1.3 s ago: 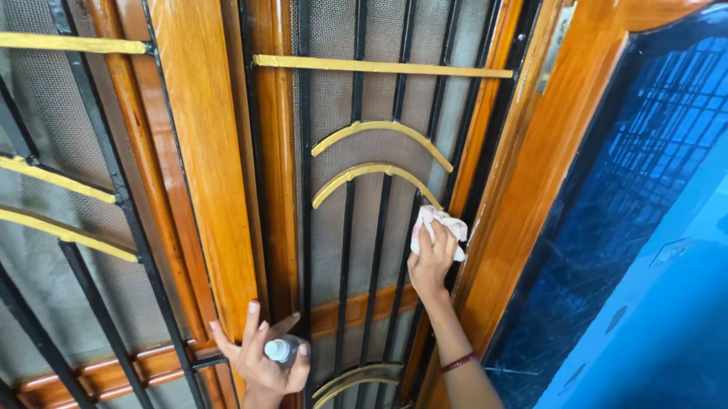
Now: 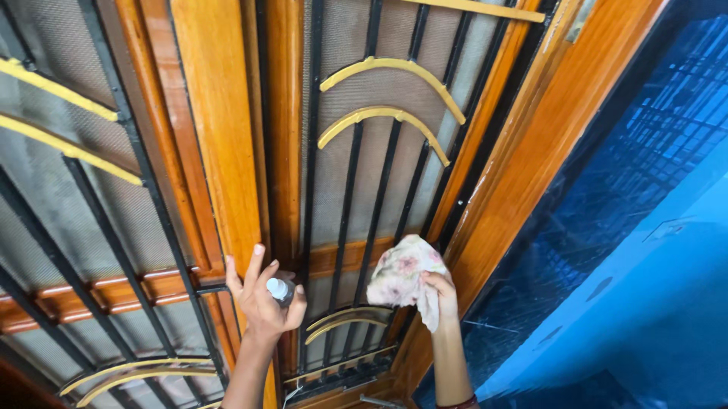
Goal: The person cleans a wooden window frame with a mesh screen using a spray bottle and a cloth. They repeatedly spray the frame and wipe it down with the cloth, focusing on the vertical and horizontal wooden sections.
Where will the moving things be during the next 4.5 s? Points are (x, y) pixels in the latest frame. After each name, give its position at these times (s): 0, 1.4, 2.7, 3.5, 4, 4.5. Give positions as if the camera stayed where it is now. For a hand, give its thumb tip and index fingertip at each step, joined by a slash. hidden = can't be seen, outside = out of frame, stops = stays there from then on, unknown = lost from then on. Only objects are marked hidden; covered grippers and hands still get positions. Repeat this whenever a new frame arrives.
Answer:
small clear spray bottle: (281, 292) (286, 301) (283, 306) (287, 309) (289, 307) (288, 303)
white cloth with pink print: (407, 278) (335, 281) (398, 93) (364, 115) (481, 148) (514, 56)
left hand: (295, 283)/(276, 268) (298, 293)/(283, 278) (295, 297)/(279, 284) (298, 301)/(283, 286) stops
right hand: (424, 272)/(419, 254) (338, 283)/(326, 267) (383, 116)/(376, 106) (362, 151)/(347, 146) (525, 137)/(535, 127) (495, 42)/(516, 12)

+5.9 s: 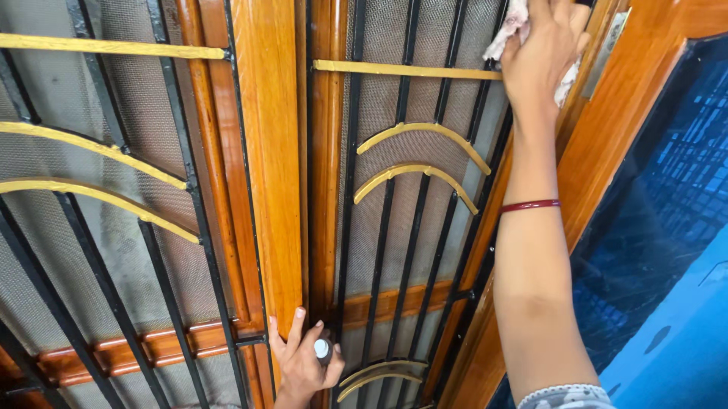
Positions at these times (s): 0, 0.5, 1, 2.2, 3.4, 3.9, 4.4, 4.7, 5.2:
white cloth with pink print: (529, 45) (534, 61) (511, 61) (466, 51) (493, 158) (413, 159) (450, 164) (474, 208) (421, 173)
right hand: (524, 37)/(527, 3) (548, 39)/(551, 32) (479, 37)/(481, 18) (434, 31)/(428, 34) (529, 112)/(524, 93) (394, 156)/(393, 150) (464, 162)/(467, 150) (481, 215)/(493, 198) (407, 178)/(400, 171)

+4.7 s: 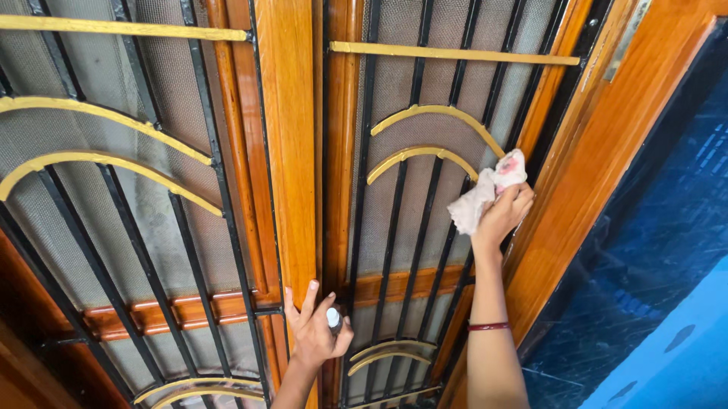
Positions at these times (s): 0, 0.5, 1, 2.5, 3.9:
white cloth with pink print: (487, 191) (432, 153) (403, 172) (393, 261) (434, 190)
right hand: (494, 198)/(507, 181) (418, 158)/(411, 151) (383, 186)/(389, 178) (376, 266)/(380, 253) (413, 190)/(425, 178)

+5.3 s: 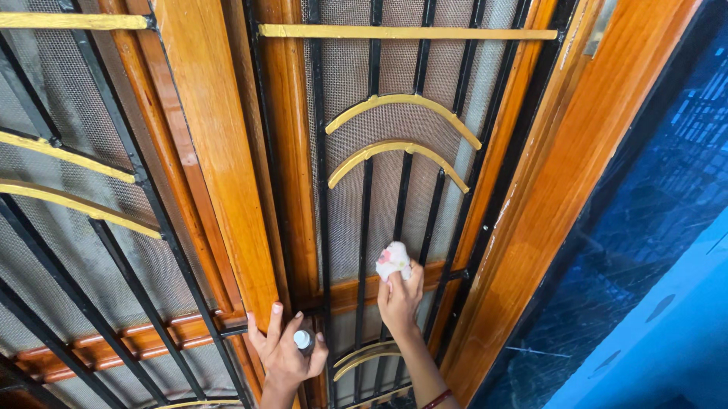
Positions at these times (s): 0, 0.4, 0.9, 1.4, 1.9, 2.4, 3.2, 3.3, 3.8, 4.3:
white cloth with pink print: (394, 264) (413, 287) (441, 190) (433, 211) (427, 242) (418, 277) (542, 83) (543, 56) (529, 95) (512, 142)
right hand: (386, 277)/(390, 269) (412, 292)/(414, 281) (422, 196)/(431, 169) (419, 216)/(424, 195) (412, 247)/(418, 229) (406, 285)/(410, 270) (537, 108)/(558, 88) (537, 64)/(544, 34) (508, 107)/(518, 81) (491, 157)/(501, 135)

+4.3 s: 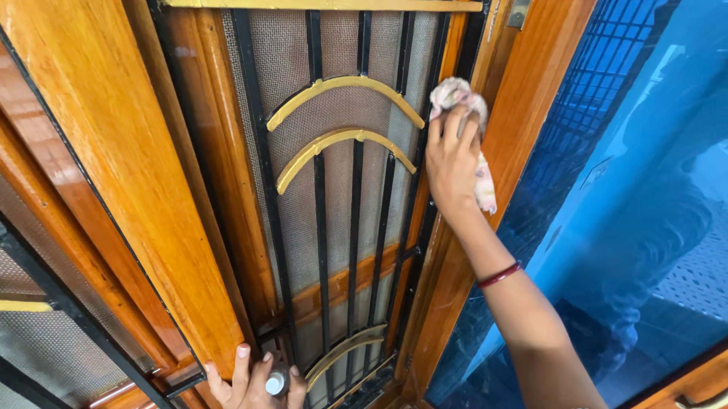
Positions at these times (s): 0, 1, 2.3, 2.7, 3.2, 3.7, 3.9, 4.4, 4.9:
small clear spray bottle: (278, 384) (276, 389) (276, 385) (278, 392) (280, 406) outside outside outside outside
white cloth with pink print: (461, 119) (431, 190) (423, 230) (418, 254) (393, 229) (207, 155) (231, 205) (261, 295) (277, 345)
left hand: (291, 372)/(272, 363) (291, 374)/(266, 364) (292, 370)/(270, 360) (292, 374)/(267, 366) (293, 392)/(271, 376) outside/(261, 392) outside/(254, 396) outside/(261, 391) outside/(272, 394)
right hand: (442, 136)/(449, 113) (442, 219)/(436, 183) (417, 256)/(418, 234) (414, 278)/(414, 262) (400, 234)/(406, 207) (232, 185)/(202, 133) (257, 227)/(230, 193) (281, 304)/(262, 293) (299, 348)/(279, 344)

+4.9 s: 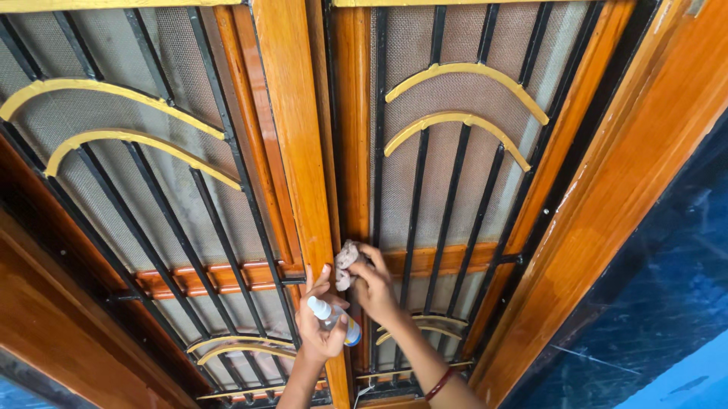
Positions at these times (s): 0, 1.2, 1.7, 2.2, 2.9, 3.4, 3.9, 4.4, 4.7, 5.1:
small clear spray bottle: (336, 320) (325, 327) (327, 325) (327, 325) (319, 322) (316, 320) (315, 316) (330, 314) (336, 314) (338, 307)
white cloth with pink print: (347, 264) (336, 194) (345, 268) (370, 289) (382, 265) (424, 299) (407, 255) (410, 297) (448, 308) (446, 252)
left hand: (340, 313)/(326, 285) (327, 318)/(312, 291) (329, 314)/(310, 288) (329, 313)/(310, 288) (326, 312)/(309, 291) (324, 309)/(309, 289) (323, 307)/(312, 288) (343, 308)/(334, 291) (347, 309)/(337, 292) (350, 303)/(339, 286)
right hand: (362, 274)/(348, 263) (350, 202)/(340, 179) (353, 280)/(347, 263) (381, 296)/(369, 283) (387, 278)/(383, 256) (426, 300)/(419, 282) (404, 262)/(407, 238) (418, 301)/(417, 279) (456, 302)/(451, 280) (439, 259)/(438, 236)

